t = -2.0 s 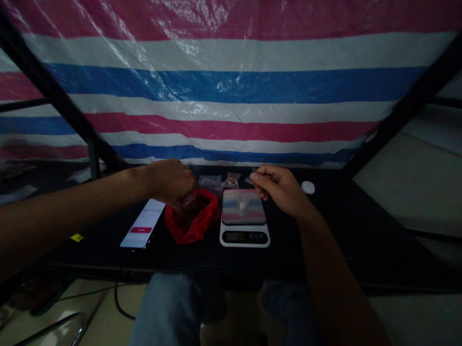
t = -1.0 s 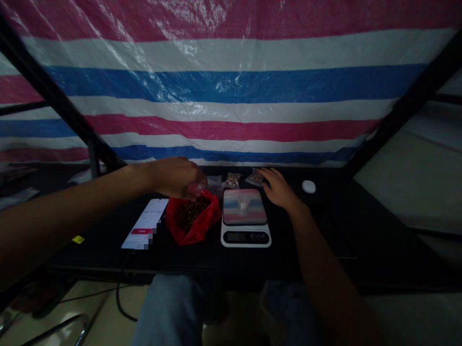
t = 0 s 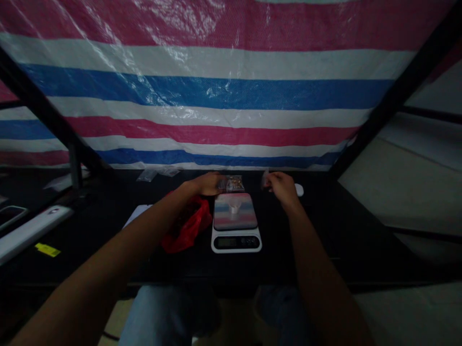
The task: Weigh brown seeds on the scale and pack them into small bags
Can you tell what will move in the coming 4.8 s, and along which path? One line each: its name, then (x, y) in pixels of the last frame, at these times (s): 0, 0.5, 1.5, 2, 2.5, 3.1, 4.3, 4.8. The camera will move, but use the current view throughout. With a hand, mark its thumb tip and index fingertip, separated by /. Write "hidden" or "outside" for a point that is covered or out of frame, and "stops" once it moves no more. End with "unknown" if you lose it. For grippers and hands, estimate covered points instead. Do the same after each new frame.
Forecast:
small clear zip bag: (266, 180) (260, 170) (213, 198) (202, 193) (174, 190) (175, 212) (199, 186) hidden
left hand: (223, 191)/(227, 185) (241, 164)/(235, 168) (228, 196)/(219, 209) (231, 195)/(232, 185) (184, 198)/(180, 191) (170, 210)/(176, 205) (208, 180)/(210, 171) (210, 177)/(214, 171)
right hand: (264, 172)/(266, 180) (265, 167)/(264, 173) (243, 193)/(247, 200) (236, 184)/(239, 195) (251, 174)/(253, 185) (244, 178)/(248, 188) (249, 190)/(245, 187) (250, 190)/(248, 189)

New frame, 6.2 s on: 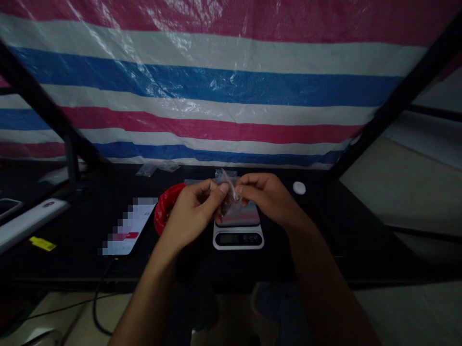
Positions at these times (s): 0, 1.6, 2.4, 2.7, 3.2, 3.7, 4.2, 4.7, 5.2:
small clear zip bag: (230, 192) (226, 201) (188, 206) (179, 207) (180, 202) (216, 182) (250, 167) (254, 178) (253, 178)
red plastic bag of brown seeds: (171, 209) (171, 209) (171, 209) (171, 209) (171, 209) (171, 209) (171, 209) (187, 216) (183, 214)
left hand: (229, 185)/(222, 206) (232, 215)/(224, 192) unknown
right hand: (235, 191)/(234, 196) (235, 200)/(238, 212) (242, 180)/(245, 193) (241, 182)/(244, 194) (241, 181)/(245, 193) (227, 190)/(222, 191) (263, 172)/(261, 176) (263, 183)/(260, 184) (261, 185)/(257, 187)

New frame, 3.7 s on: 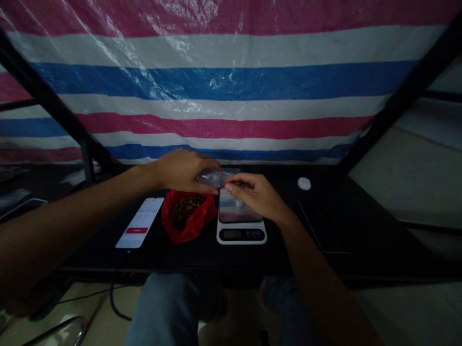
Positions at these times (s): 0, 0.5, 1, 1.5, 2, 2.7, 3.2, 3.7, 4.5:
small clear zip bag: (216, 179) (250, 163) (257, 174) (256, 175) (255, 174) (252, 176) stops
pinch of brown seeds: hidden hidden hidden hidden hidden hidden hidden (221, 186) (246, 191)
left hand: (215, 192)/(220, 174) (204, 192)/(220, 175) (212, 216)/(214, 202) (209, 194)/(202, 185) (198, 213)/(207, 203) (186, 218)/(197, 199) (187, 221)/(191, 210) (245, 261)/(247, 263) (212, 194)/(213, 197)
right hand: (227, 186)/(223, 187) (265, 168)/(263, 173) (266, 179)/(263, 181) (264, 181)/(261, 183) (262, 182)/(259, 184) (192, 213)/(186, 210) (197, 207)/(191, 211) (213, 191)/(204, 189) (243, 196)/(234, 196)

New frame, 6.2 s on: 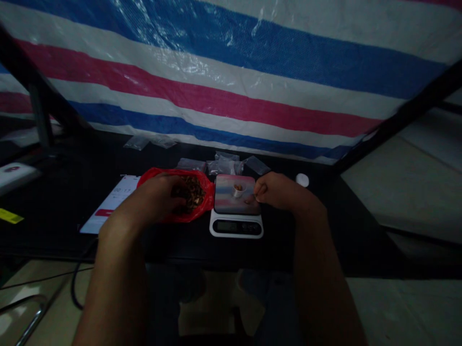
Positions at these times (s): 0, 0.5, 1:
right hand: (261, 200)/(256, 203) (251, 206)/(247, 210) (249, 204)/(248, 210)

